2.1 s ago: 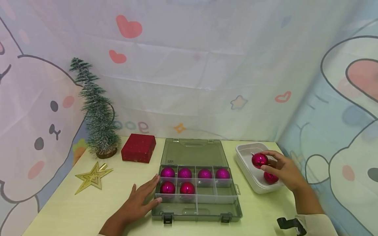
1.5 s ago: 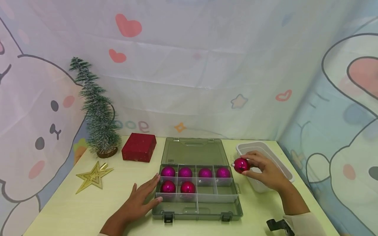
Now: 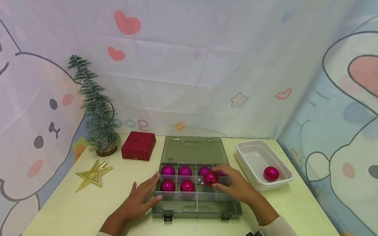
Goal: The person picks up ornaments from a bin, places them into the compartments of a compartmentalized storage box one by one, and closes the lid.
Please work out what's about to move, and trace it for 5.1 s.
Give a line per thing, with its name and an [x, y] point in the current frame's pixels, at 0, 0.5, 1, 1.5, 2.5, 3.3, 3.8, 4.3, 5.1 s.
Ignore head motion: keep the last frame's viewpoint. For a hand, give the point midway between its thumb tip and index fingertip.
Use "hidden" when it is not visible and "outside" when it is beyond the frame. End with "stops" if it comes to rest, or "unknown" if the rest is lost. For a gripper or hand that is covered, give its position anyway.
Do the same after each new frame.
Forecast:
shiny pink ball ornament: [210, 179] [207, 183] [207, 184] [207, 185] [205, 188] stops
right hand: [209, 175] [206, 179] [206, 180] [205, 179] [205, 180] [230, 167] [255, 159] [264, 160] [263, 166]

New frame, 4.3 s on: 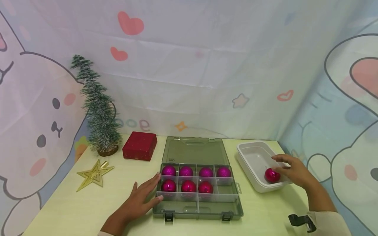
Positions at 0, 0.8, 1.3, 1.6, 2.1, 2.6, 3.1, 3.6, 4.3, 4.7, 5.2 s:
shiny pink ball ornament: [272, 175] [272, 175] [269, 174] [268, 173] [266, 170] [265, 165] [267, 160] [261, 159] [241, 172] [231, 177] [229, 183]
right hand: [265, 161] [264, 167] [262, 169] [262, 169] [259, 167] [261, 161] [263, 155] [256, 158] [237, 169] [228, 174] [225, 178]

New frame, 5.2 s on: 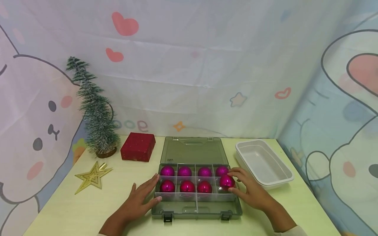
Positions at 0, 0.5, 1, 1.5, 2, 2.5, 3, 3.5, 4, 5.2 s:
translucent gray storage box lid: [193, 150] [193, 150] [193, 150] [193, 150] [193, 150] [193, 150] [193, 150] [193, 150] [193, 150] [195, 141]
right hand: [224, 177] [223, 179] [222, 179] [223, 180] [223, 179] [226, 167] [225, 162] stops

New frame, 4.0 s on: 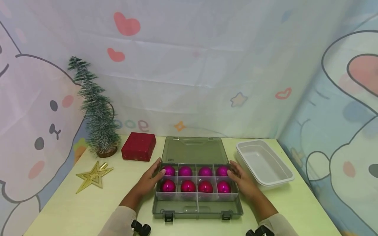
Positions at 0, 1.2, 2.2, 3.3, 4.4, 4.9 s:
translucent gray storage box lid: [194, 150] [195, 141] [197, 143] [198, 150] [199, 174] [197, 181]
left hand: [163, 161] [162, 161] [163, 160] [157, 149] [159, 172] [161, 185]
right hand: [225, 163] [226, 162] [226, 162] [231, 155] [237, 175] [232, 187]

